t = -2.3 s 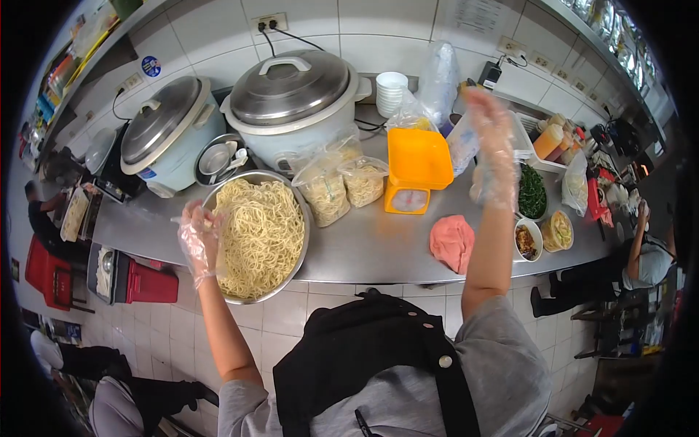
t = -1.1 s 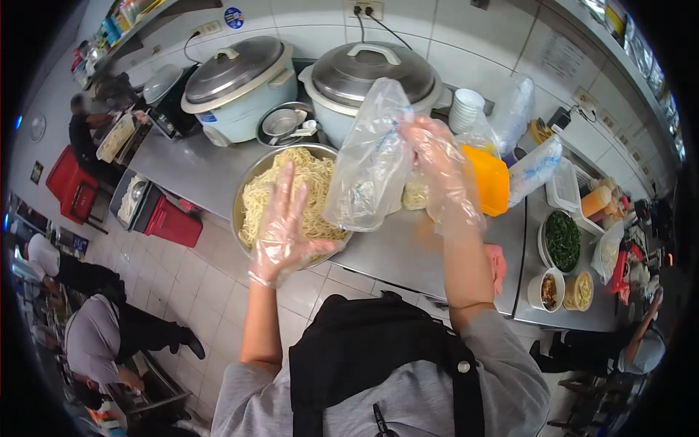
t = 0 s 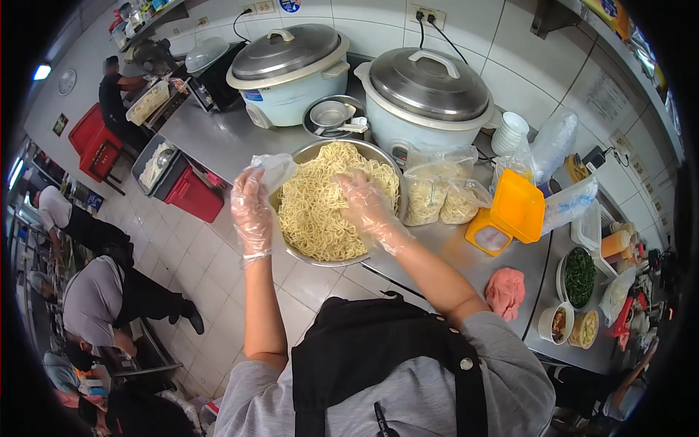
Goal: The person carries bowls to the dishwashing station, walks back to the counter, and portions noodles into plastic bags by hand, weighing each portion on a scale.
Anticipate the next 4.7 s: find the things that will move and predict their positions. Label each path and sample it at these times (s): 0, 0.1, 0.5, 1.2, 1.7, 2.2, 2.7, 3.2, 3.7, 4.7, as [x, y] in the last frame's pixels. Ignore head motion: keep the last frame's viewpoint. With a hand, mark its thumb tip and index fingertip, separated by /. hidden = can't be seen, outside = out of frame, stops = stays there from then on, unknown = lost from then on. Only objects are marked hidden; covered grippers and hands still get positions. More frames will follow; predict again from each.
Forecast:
clear plastic bag: [272, 173] [273, 170] [282, 151] [320, 162] [286, 113] [296, 148] [325, 149] [376, 158] [470, 152] [556, 213]
handful of noodles: hidden [339, 177] [329, 172] [332, 173] [315, 116] [304, 152] [326, 161] [373, 169] [457, 162] [549, 217]
left hand: [249, 177]/[254, 165] [259, 177]/[258, 165] [284, 170]/[284, 144] [326, 174]/[321, 134] [279, 98]/[261, 60] [288, 120]/[304, 87] [310, 107]/[321, 80] [335, 103]/[345, 78] [405, 82]/[414, 63] [535, 181]/[548, 172]
right hand: [341, 205]/[340, 174] [348, 191]/[339, 158] [337, 188]/[325, 153] [324, 172]/[330, 165] [330, 140]/[320, 126] [282, 110]/[277, 114] [332, 148]/[335, 120] [350, 105]/[350, 100] [450, 101]/[450, 103] [554, 192]/[553, 196]

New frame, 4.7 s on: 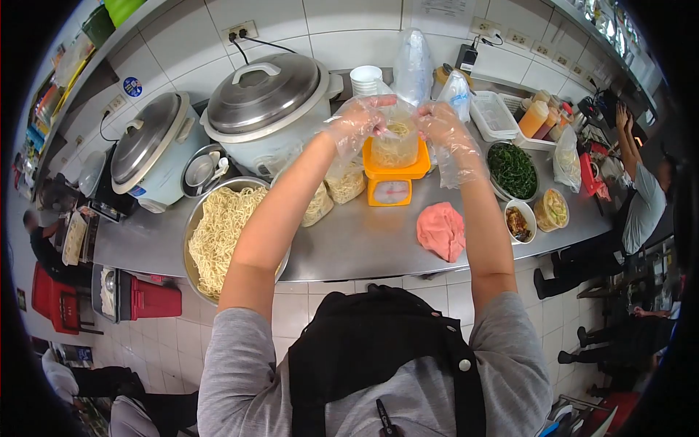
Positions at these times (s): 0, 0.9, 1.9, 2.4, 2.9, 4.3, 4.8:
clear plastic bag: [394, 139] [335, 150] [335, 150] [335, 150] [335, 150] [390, 143] [383, 144]
handful of noodles: [394, 146] [344, 150] [344, 150] [344, 150] [344, 150] [391, 147] [385, 147]
small bunch of noodle strands: hidden hidden [231, 214] [160, 123] hidden hidden hidden
left hand: [383, 118]/[396, 101] [243, 177]/[230, 143] [241, 224]/[231, 206] [222, 226]/[224, 221] unknown
right hand: [415, 114]/[418, 118] [308, 145]/[310, 124] [221, 195]/[221, 192] [144, 82]/[142, 76] unknown

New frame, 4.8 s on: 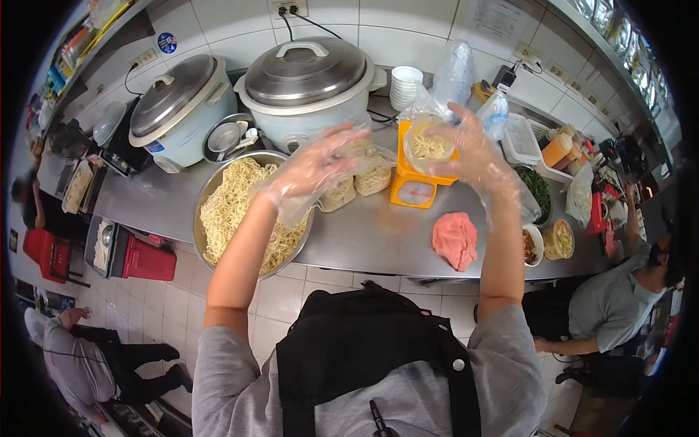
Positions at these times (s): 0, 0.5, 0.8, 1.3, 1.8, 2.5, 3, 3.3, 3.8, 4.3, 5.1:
clear plastic bag: [428, 144] [429, 128] [408, 88] [383, 111] [378, 127] stops
clear plastic bag: hidden hidden hidden hidden hidden hidden [507, 93] [383, 105] [254, 188] [204, 228] [168, 283]
handful of noodles: [428, 147] [428, 134] [408, 99] [384, 116] [379, 130] stops
left hand: [358, 163]/[366, 130] [245, 236]/[240, 215] [241, 243]/[237, 225] [243, 252]/[237, 239] [240, 260]/[234, 249] [244, 232]/[242, 220] [246, 233]/[244, 220] [280, 227]/[250, 190] [253, 218]/[248, 214] [202, 261]/[201, 250] [184, 300]/[160, 285]
right hand: [438, 156]/[439, 135] [455, 108]/[445, 97] [432, 49]/[426, 42] [393, 82]/[384, 83] [381, 109]/[374, 110] [499, 117]/[512, 93] [537, 91]/[534, 79] [439, 77]/[430, 60] [293, 179]/[300, 140] [237, 210]/[228, 194] [191, 158]/[183, 136]

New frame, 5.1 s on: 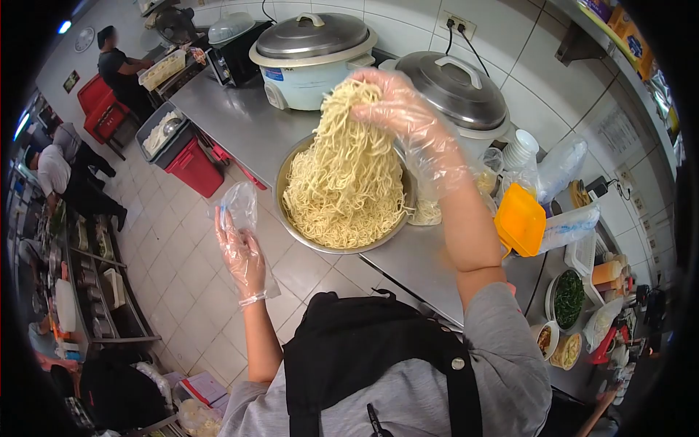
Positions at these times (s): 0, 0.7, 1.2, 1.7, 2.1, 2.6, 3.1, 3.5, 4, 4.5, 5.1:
clear plastic bag: [237, 208] [246, 199] [257, 190] [270, 161] [317, 143] [325, 165] [320, 53] outside [323, 47] [335, 161] [331, 93]
handful of noodles: [349, 137] [344, 158] [350, 147] [356, 136] [348, 187] [348, 186] [346, 94] [327, 34] [345, 86] [354, 151] [348, 111]
left hand: [243, 231]/[228, 205] [252, 224]/[239, 198] [263, 214]/[252, 186] [276, 185]/[271, 157] [322, 176]/[339, 153] [344, 175]/[346, 137] [308, 34]/outside outside [315, 23]/outside [343, 149]/[364, 120] [317, 70]/[317, 42]
right hand: [354, 109]/[351, 84] [343, 137]/[339, 119] [370, 191]/[351, 154] [363, 139]/[360, 110] [340, 166]/[337, 162] [341, 161]/[339, 154] [353, 174]/[357, 149] [363, 194]/[365, 184] [373, 172]/[382, 152] [358, 140]/[352, 134] [343, 172]/[355, 141]

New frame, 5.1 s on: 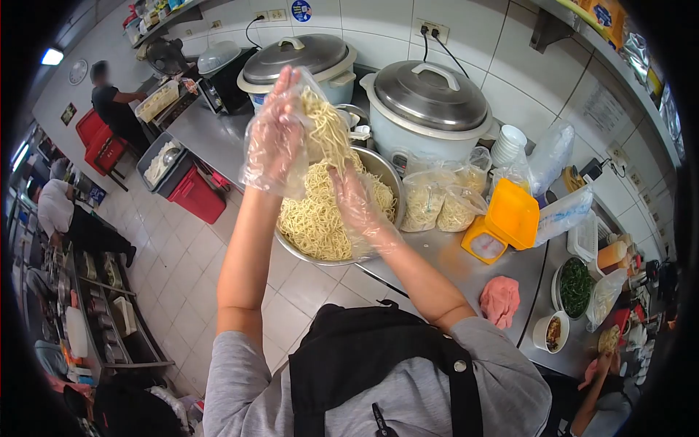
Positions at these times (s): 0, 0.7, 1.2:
clear plastic bag: [306, 115] [277, 92] [356, 155]
handful of noodles: [325, 129] [291, 104] [379, 156]
left hand: [289, 96]/[289, 69] [247, 58]/[263, 31] [350, 141]/[366, 115]
right hand: [329, 186]/[337, 157] [346, 198]/[350, 167] [394, 155]/[389, 140]

